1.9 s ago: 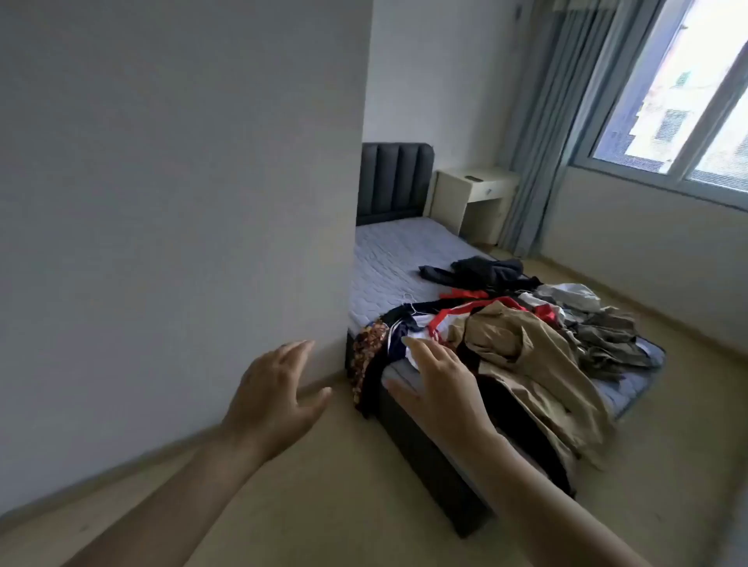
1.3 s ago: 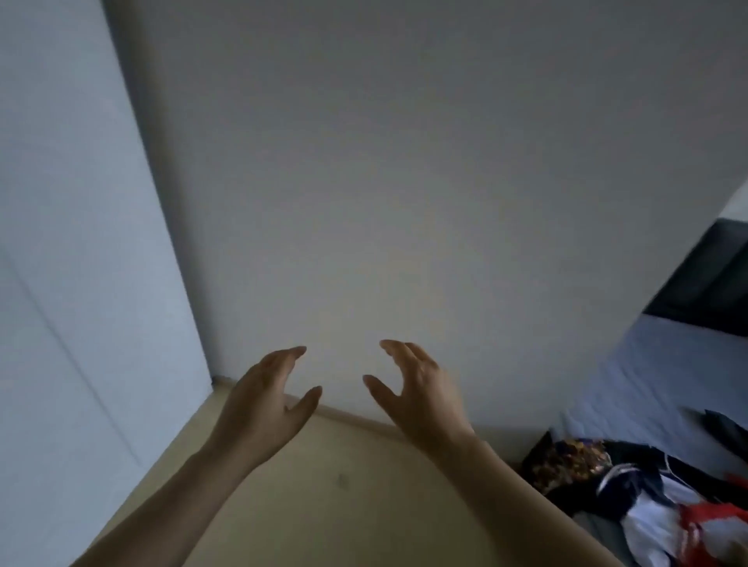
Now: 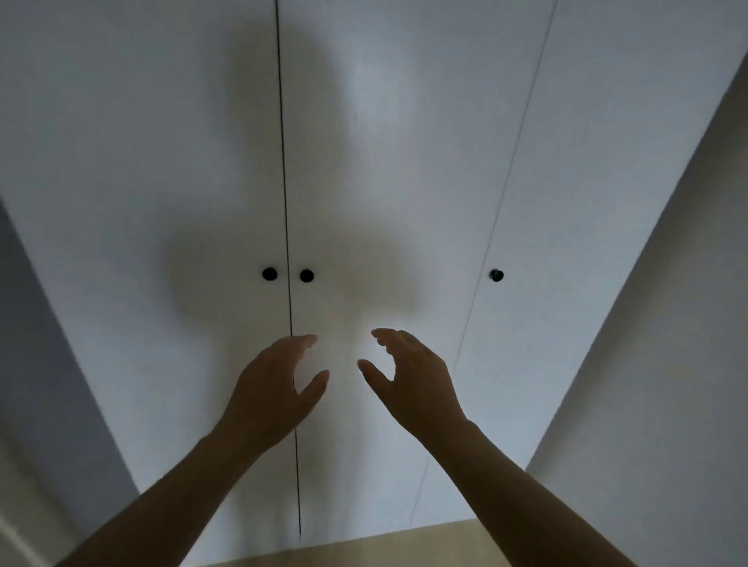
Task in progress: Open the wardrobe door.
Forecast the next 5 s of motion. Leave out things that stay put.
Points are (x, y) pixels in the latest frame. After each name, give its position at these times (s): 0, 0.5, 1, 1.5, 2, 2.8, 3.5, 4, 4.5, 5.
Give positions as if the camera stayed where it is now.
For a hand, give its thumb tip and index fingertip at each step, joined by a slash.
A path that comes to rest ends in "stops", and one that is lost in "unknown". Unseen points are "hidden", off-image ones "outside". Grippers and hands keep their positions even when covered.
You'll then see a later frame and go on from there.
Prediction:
white wardrobe door with black knob (right-hinged): (392, 257) (392, 257) (351, 224) (353, 246) (386, 264) (483, 311) (553, 322) (557, 300) stops
left hand: (327, 369)/(313, 332) (270, 310)/(258, 282) (268, 297)/(262, 255) (266, 303)/(260, 259) (294, 268)/(308, 261) (418, 360)/(435, 341) (472, 408)/(499, 395) (398, 405)/(416, 387) (273, 325)/(274, 307) (275, 286)/(261, 261)
right hand: (359, 360)/(372, 330) (304, 298)/(313, 276) (289, 288)/(297, 274) (297, 302)/(301, 290) (314, 340)/(326, 323) (470, 412)/(489, 395) (628, 449)/(655, 434) (504, 421)/(506, 411) (353, 328)/(353, 325) (336, 299)/(336, 295)

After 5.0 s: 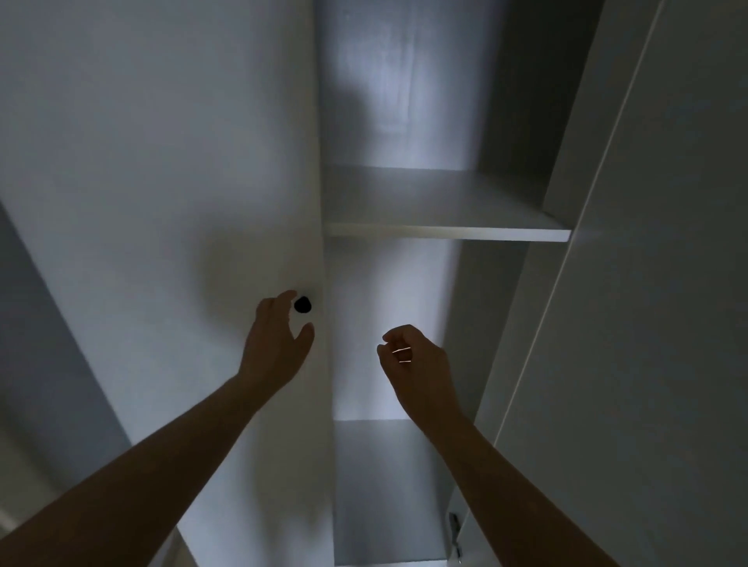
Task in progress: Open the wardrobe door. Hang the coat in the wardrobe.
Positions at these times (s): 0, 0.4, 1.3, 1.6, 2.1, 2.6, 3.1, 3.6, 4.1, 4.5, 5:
white wardrobe door with black knob (left-hinged): (187, 275) (209, 277) (164, 289) (45, 340) outside outside outside outside outside hidden hidden
left hand: (309, 325)/(294, 293) (307, 314)/(308, 304) (264, 397)/(249, 388) (144, 495)/(118, 475) outside outside unknown
right hand: (383, 346)/(383, 340) (384, 305)/(382, 304) (271, 285)/(260, 284) (118, 359)/(115, 363) outside outside outside outside unknown

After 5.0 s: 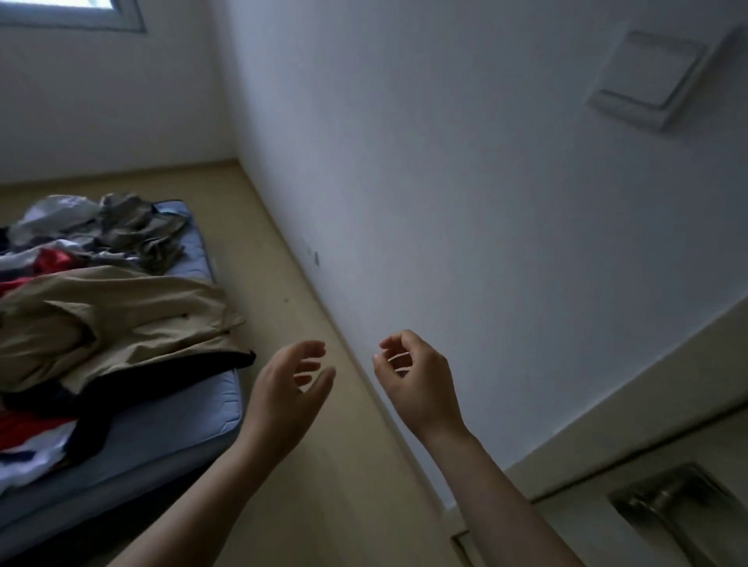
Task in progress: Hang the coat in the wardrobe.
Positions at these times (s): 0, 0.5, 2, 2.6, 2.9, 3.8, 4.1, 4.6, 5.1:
tan and black hooded coat on a hanger: (111, 327) (111, 327) (111, 327) (111, 327) (104, 328) (130, 347) stops
left hand: (332, 373)/(327, 347) (216, 310)/(202, 291) (112, 239)/(101, 234) (48, 266)/(33, 267) (35, 305)/(21, 307) (41, 350)/(33, 358) (31, 346)/(9, 367) (43, 347)/(23, 362) (27, 364)/(30, 365)
right hand: (376, 352)/(379, 349) (257, 292)/(265, 266) (144, 215)/(139, 214) (76, 241)/(68, 244) (45, 275)/(39, 280) (62, 311)/(65, 303) (95, 287)/(96, 287) (92, 294)/(94, 293) (52, 304)/(37, 291)

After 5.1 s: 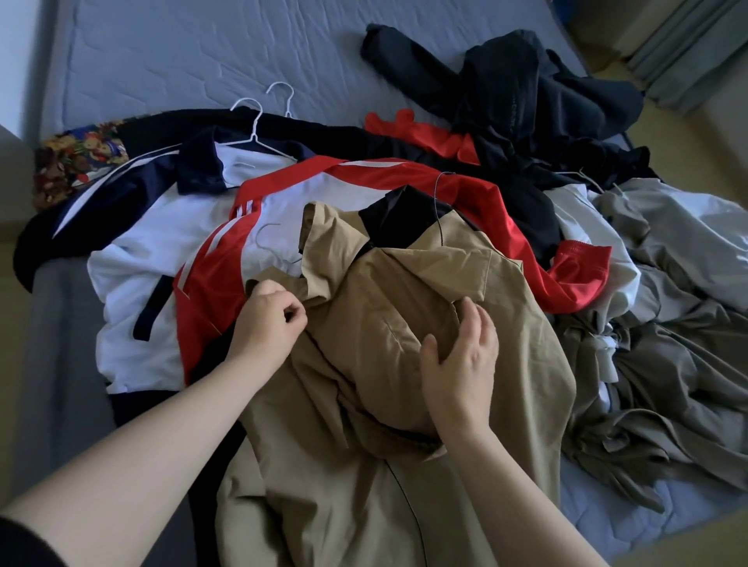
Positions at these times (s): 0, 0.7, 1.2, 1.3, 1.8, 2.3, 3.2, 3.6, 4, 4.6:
tan and black hooded coat on a hanger: (403, 397) (408, 413) (421, 426) (418, 426) (416, 434) (415, 437) (452, 470) (491, 477) (474, 442) (447, 447)
left hand: (297, 312)/(294, 317) (311, 399)/(317, 376) (278, 368)/(260, 354) (290, 355)/(258, 331) (319, 393)/(289, 364) (295, 414)/(295, 398) (417, 496)/(403, 522) (445, 463)/(441, 497) (502, 417)/(499, 444) (104, 378)/(102, 410)
right hand: (433, 336)/(472, 300) (319, 291)/(360, 280) (391, 355)/(395, 345) (405, 369)/(413, 353) (412, 378)/(430, 361) (372, 381)/(371, 383) (616, 421)/(595, 438) (721, 502)/(699, 512) (690, 428)/(678, 437) (453, 391)/(427, 395)

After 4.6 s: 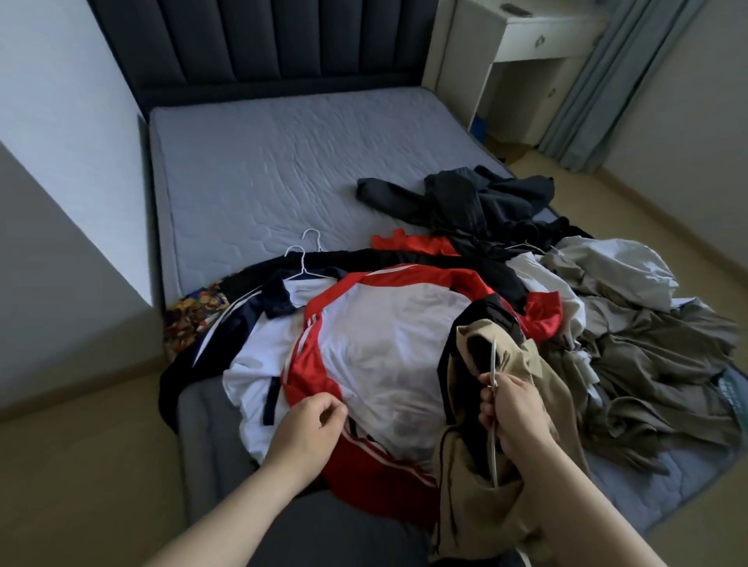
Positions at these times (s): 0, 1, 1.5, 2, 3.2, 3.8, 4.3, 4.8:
tan and black hooded coat on a hanger: (497, 456) (440, 384) (403, 362) (411, 359) (499, 458) (501, 451) (674, 468) hidden
red and white track jacket on a hanger: (386, 362) (368, 345) (365, 348) (373, 348) (420, 393) (417, 394) (490, 355) (515, 244)
left hand: (344, 405)/(348, 418) (303, 332)/(302, 336) (310, 323)/(302, 324) (325, 324)/(323, 327) (483, 383)/(479, 394) (502, 317)/(488, 340) (624, 166)/(582, 218) unknown
right hand: (489, 379)/(479, 380) (401, 341)/(389, 339) (371, 325)/(363, 319) (381, 321)/(373, 317) (554, 435)/(560, 431) (541, 426)/(547, 419) (710, 362)/(730, 348) unknown

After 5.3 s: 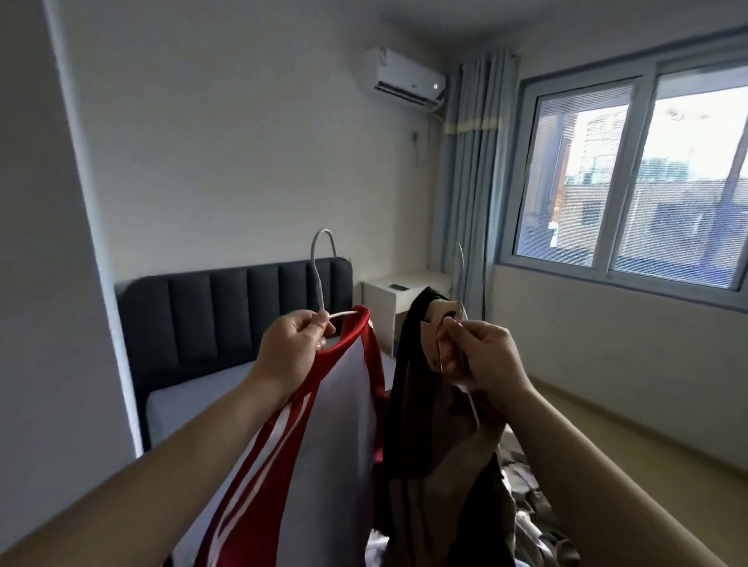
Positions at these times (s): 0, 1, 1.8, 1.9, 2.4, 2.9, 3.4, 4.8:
tan and black hooded coat on a hanger: (446, 462) outside hidden hidden hidden hidden hidden hidden
right hand: (445, 319)/(441, 341) outside unknown

